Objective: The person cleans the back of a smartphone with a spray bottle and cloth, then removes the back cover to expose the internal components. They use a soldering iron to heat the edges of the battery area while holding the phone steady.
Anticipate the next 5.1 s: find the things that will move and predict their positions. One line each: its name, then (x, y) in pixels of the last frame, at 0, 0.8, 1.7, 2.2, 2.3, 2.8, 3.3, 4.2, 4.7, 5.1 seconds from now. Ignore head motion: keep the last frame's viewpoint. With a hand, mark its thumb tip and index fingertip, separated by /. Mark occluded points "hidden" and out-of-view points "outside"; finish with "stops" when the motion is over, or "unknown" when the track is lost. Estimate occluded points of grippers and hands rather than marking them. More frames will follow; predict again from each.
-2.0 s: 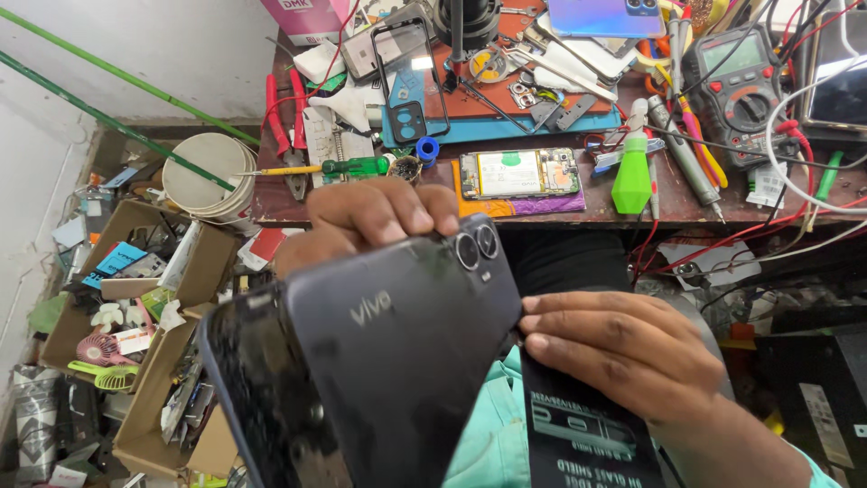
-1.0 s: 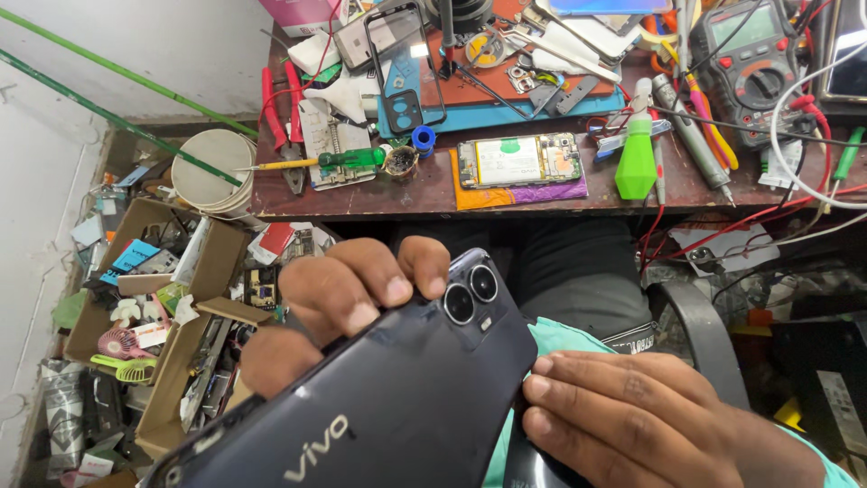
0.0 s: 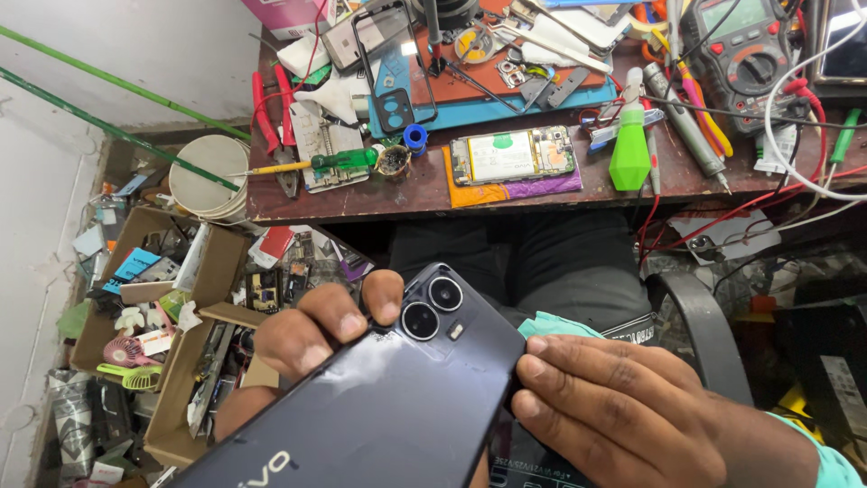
smartphone body with exposed battery: hidden hidden (293, 330) (353, 266) (357, 266) (379, 267) (408, 263) (407, 259) (395, 262) (395, 263)
dark grey vivo back cover: (379, 407) (378, 400) (300, 271) (369, 219) (368, 215) (399, 231) (422, 236) (427, 230) (416, 235) (421, 229)
black printed screen protector sheet: (528, 458) (514, 447) (426, 391) (402, 376) (396, 375) (429, 385) (433, 395) (441, 400) (437, 392) (428, 384)
green spray bottle: (629, 145) (629, 145) (629, 145) (647, 137) (650, 140) (545, 298) (526, 310) (524, 300) (673, 168) (643, 135)
left hand: (262, 386)/(309, 385) (222, 395)/(266, 395) (245, 330)/(311, 238) (308, 263)/(346, 192) (311, 259)/(359, 188) (348, 245)/(368, 204) (376, 232)/(387, 216) (371, 228)/(398, 212) (358, 235)/(387, 207) (361, 235)/(391, 204)
right hand: (536, 402)/(516, 376) (536, 410)/(519, 390) (622, 183)/(638, 161) (632, 81)/(641, 81) (678, 68)/(667, 63) (575, 336)/(550, 273) (534, 335)/(530, 280) (543, 313)/(542, 278) (751, 140)/(746, 107) (673, 116)/(736, 72)

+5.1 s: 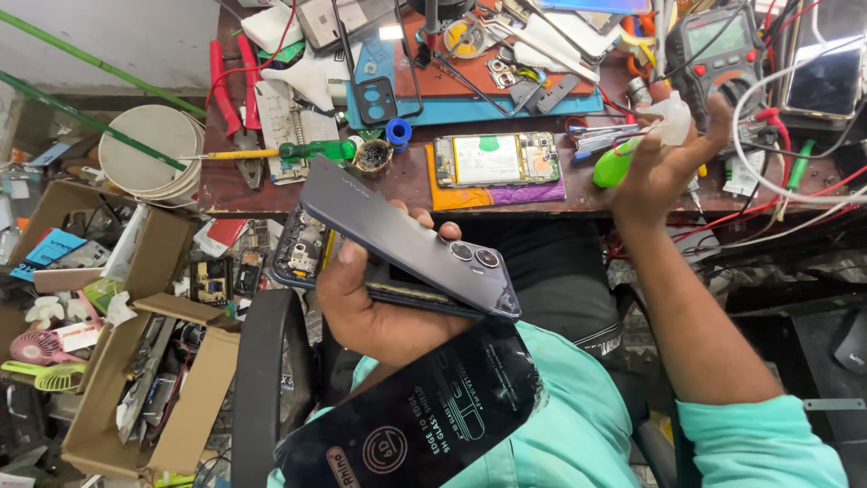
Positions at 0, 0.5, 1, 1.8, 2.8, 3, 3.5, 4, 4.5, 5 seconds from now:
smartphone body with exposed battery: (379, 278) (397, 294) (318, 442) (433, 288) (334, 443) (368, 434) (420, 398) (462, 343) (444, 305) (431, 298)
dark grey vivo back cover: (409, 241) (413, 253) (390, 365) (427, 393) (433, 380) (448, 372) (496, 360) (532, 228) (539, 203) (543, 205)
black printed screen protector sheet: (413, 413) (448, 435) (513, 425) (551, 426) (594, 433) (576, 435) (610, 436) (720, 317) (731, 190) (728, 184)
green spray bottle: (630, 153) (667, 153) stops
left hand: (342, 246)/(376, 212) (366, 268)/(388, 213) (474, 389)/(358, 324) (364, 451)/(370, 437) (461, 355)/(406, 329) (457, 380)/(403, 326) (513, 386)/(471, 324) (471, 379)/(467, 301) (440, 314)/(481, 241) (428, 287)/(476, 203)
right hand: (658, 136)/(717, 98) (515, 354)/(520, 339) (533, 358)/(522, 309) (529, 343)/(522, 321) (560, 359)/(542, 315) (559, 361)/(552, 320) (592, 345)/(588, 310) (602, 282)/(618, 269) (617, 268)/(639, 235) (623, 272)/(643, 229)

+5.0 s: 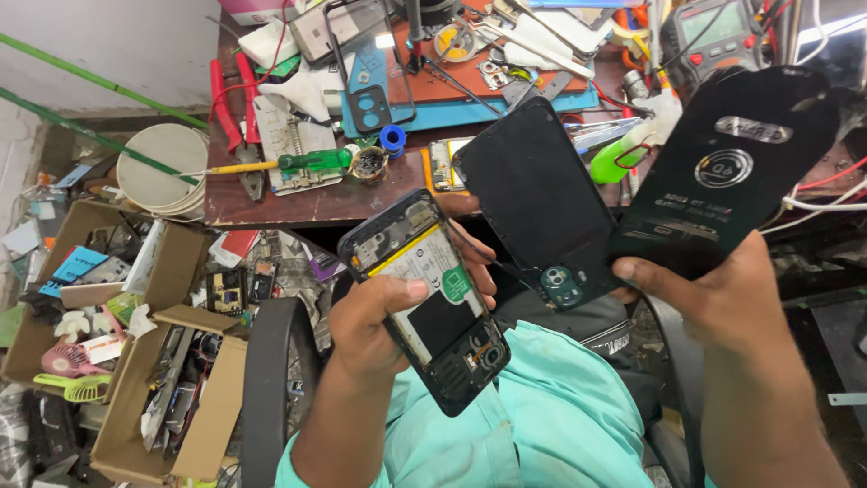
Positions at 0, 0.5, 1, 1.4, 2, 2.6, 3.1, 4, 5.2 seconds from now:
smartphone body with exposed battery: (424, 301) (420, 300) (407, 292) (409, 285) (400, 247) (389, 226) (388, 217) (383, 189) (189, 172)
dark grey vivo back cover: (538, 203) (548, 201) (578, 172) (633, 91) (529, 2) outside stops
black printed screen protector sheet: (725, 174) (745, 174) (777, 169) (798, 115) outside outside outside hidden outside
left hand: (418, 290)/(467, 204) (406, 298)/(457, 212) (386, 292)/(433, 202) (383, 273)/(433, 188) (360, 242)/(414, 158) (341, 221)/(397, 148) (336, 214)/(393, 139) (334, 191)/(372, 129) (102, 179)/(124, 28)
right hand: (622, 268)/(640, 223) (634, 272)/(656, 239) (653, 256)/(673, 238) (667, 178)/(702, 144) (585, 2)/outside outside outside (581, 253)/(571, 213) (542, 244)/(537, 227)

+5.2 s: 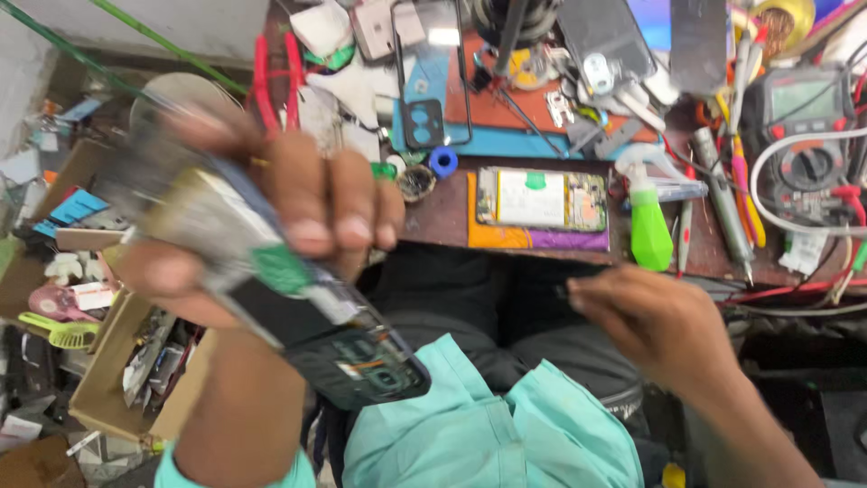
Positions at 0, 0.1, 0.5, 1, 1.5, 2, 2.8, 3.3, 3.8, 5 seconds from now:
smartphone body with exposed battery: (271, 271) (334, 268) (391, 253) (506, 267) (548, 288) (545, 273) (529, 270) (529, 288) (520, 296) (488, 246)
silver electric screwdriver: (722, 201) (722, 201) (722, 201) (722, 201) (722, 201) (722, 201) (722, 201) (722, 201) (722, 201) (712, 184)
left hand: (168, 265)/(228, 113) (277, 254)/(332, 156) (348, 235)/(399, 160) (463, 273)/(471, 192) (523, 273)/(522, 260) (507, 262)/(505, 237) (507, 266)/(508, 218) (509, 253)/(514, 266) (488, 247)/(518, 260) (413, 195)/(524, 223)
right hand: (582, 308)/(579, 289) (549, 223)/(560, 217) (512, 142)/(521, 131) (583, 291)/(578, 261) (596, 306)/(591, 272) (566, 300)/(571, 270) (582, 281)/(578, 251) (566, 284)/(561, 255) (567, 271)/(558, 244) (705, 225)/(742, 224)

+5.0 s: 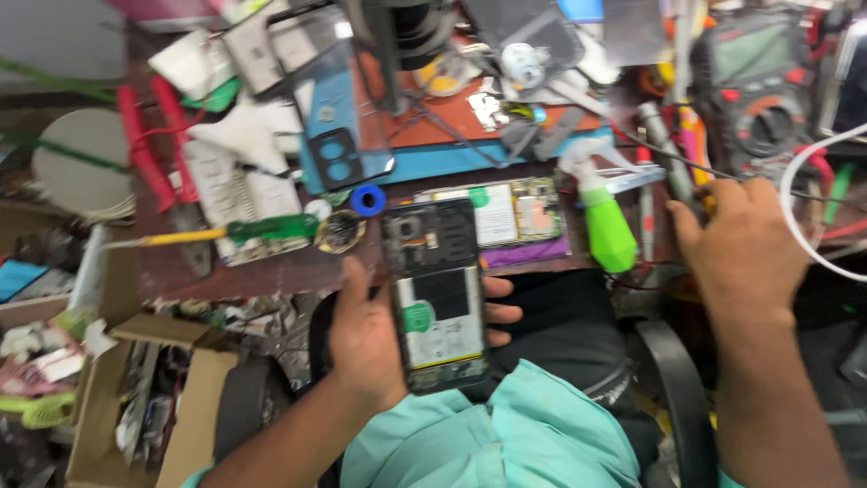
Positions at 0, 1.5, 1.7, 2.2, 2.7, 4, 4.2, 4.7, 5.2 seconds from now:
smartphone body with exposed battery: (436, 294) (426, 250) (425, 250) (416, 249) (409, 249) (394, 243) (397, 246) (430, 261) (385, 245)
silver electric screwdriver: (671, 160) (587, 349) (584, 344) (580, 351) (581, 348) (579, 335) (608, 328) (616, 258) (604, 355)
left hand: (338, 259)/(473, 256) (317, 256)/(441, 211) (311, 259)/(438, 211) (317, 269)/(424, 208) (320, 276)/(420, 213) (322, 275)/(398, 208) (320, 275)/(400, 210) (448, 282)/(451, 261) (390, 273)/(411, 274)
right hand: (670, 202)/(707, 196) (660, 379)/(641, 299) (644, 363)/(635, 296) (618, 388)/(634, 314) (618, 385)/(639, 312) (609, 365)/(620, 303) (703, 354)/(670, 300) (729, 273)/(687, 234) (664, 387)/(677, 309)

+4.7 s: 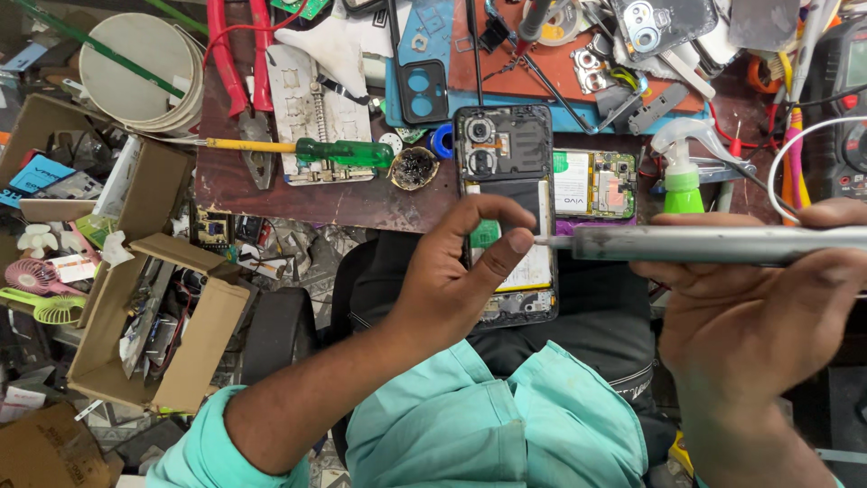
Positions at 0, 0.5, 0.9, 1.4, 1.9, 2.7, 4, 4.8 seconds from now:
smartphone body with exposed battery: (505, 214) (467, 187) (456, 183) (449, 179) (448, 171) (449, 174) (485, 195) (481, 189)
silver electric screwdriver: (711, 244) (703, 334) (690, 331) (670, 345) (669, 329) (702, 315) (756, 305) (738, 354)
left hand: (524, 238)/(525, 220) (469, 216)/(481, 225) (469, 217)/(474, 222) (463, 214)/(471, 223) (458, 207)/(472, 219) (496, 220)/(494, 222) (485, 238)/(485, 270) (490, 253)/(482, 285)
right hand: (836, 279)/(787, 235) (755, 379)/(769, 307) (712, 384)/(730, 309) (635, 371)/(686, 308) (649, 358)/(694, 294) (752, 356)/(763, 299) (857, 334)/(805, 278) (838, 417)/(759, 323)

